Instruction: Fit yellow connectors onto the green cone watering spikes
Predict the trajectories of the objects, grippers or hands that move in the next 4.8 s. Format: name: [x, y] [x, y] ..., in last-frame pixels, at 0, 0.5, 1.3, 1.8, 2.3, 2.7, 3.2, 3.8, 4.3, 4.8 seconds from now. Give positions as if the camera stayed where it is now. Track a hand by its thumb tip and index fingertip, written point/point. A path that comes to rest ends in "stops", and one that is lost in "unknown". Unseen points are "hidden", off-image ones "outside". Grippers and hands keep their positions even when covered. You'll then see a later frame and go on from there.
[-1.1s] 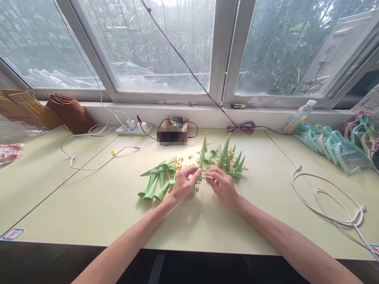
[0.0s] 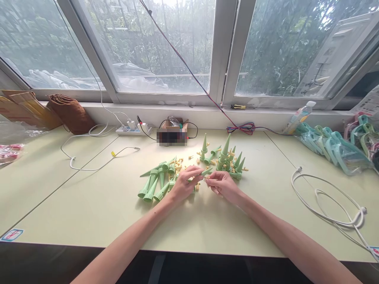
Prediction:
green cone watering spike: [205, 173] [206, 169] [202, 167] [205, 170] [206, 167] [201, 165] [204, 168] [205, 172] [206, 171] [202, 168]
left hand: [203, 176]/[209, 174] [203, 175]/[207, 176] [202, 173]/[203, 179] [204, 175]/[210, 175] [203, 175]/[210, 172] [203, 174]/[207, 168] [205, 177]/[208, 171] [204, 179]/[209, 172] [205, 180]/[209, 173] [203, 177]/[206, 173]
right hand: [206, 180]/[211, 184] [207, 175]/[209, 183] [207, 180]/[204, 183] [205, 179]/[208, 186] [209, 174]/[211, 183] [209, 174]/[209, 176] [210, 175]/[209, 179] [208, 174]/[211, 183] [208, 171]/[211, 182] [208, 176]/[206, 179]

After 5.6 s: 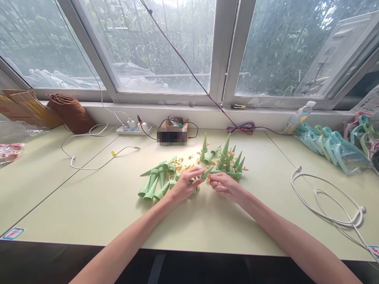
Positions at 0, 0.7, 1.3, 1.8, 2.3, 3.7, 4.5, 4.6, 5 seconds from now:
green cone watering spike: [206, 174] [202, 167] [205, 170] [205, 172] [206, 171] [205, 170] stops
left hand: [204, 179]/[212, 172] [204, 175]/[207, 170] [205, 180]/[209, 175] [204, 178]/[212, 170] [204, 179]/[212, 172] [204, 177]/[210, 176] [203, 178]/[208, 181] [203, 178]/[209, 180] [204, 177]/[209, 177]
right hand: [208, 176]/[213, 182] [208, 175]/[208, 176] [208, 176]/[211, 183] [208, 174]/[210, 182] [208, 175]/[211, 182] [207, 180]/[207, 182] [205, 182]/[206, 186] stops

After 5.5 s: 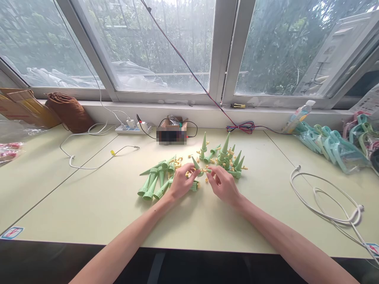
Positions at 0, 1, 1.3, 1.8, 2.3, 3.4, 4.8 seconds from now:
green cone watering spike: [197, 166] [200, 172] stops
left hand: [200, 170]/[198, 174] [202, 174]/[202, 175] [203, 175]/[202, 173] [198, 166]/[200, 166] [195, 165]/[193, 174] [192, 166]/[193, 172] [193, 165]/[183, 179]

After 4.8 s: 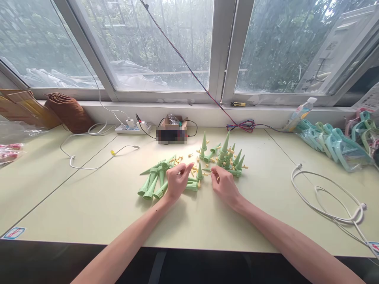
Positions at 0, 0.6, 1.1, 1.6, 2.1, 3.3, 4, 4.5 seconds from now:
left hand: [193, 164]/[183, 179] [198, 167]/[198, 164] [200, 170]/[200, 168] [199, 171]/[201, 172] stops

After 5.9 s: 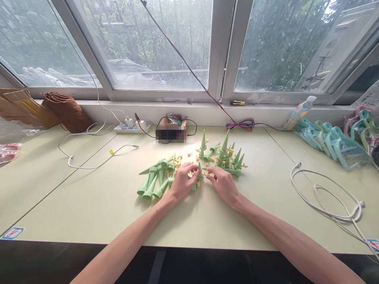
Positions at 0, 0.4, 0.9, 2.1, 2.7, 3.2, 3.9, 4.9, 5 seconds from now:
right hand: [209, 176]/[206, 173] [209, 176]/[206, 172] [209, 172]/[207, 173] [208, 176]/[208, 179] [207, 177]/[208, 180] [208, 177]/[207, 177] [207, 177]/[207, 175] [208, 177]/[208, 178] [208, 177]/[208, 178]

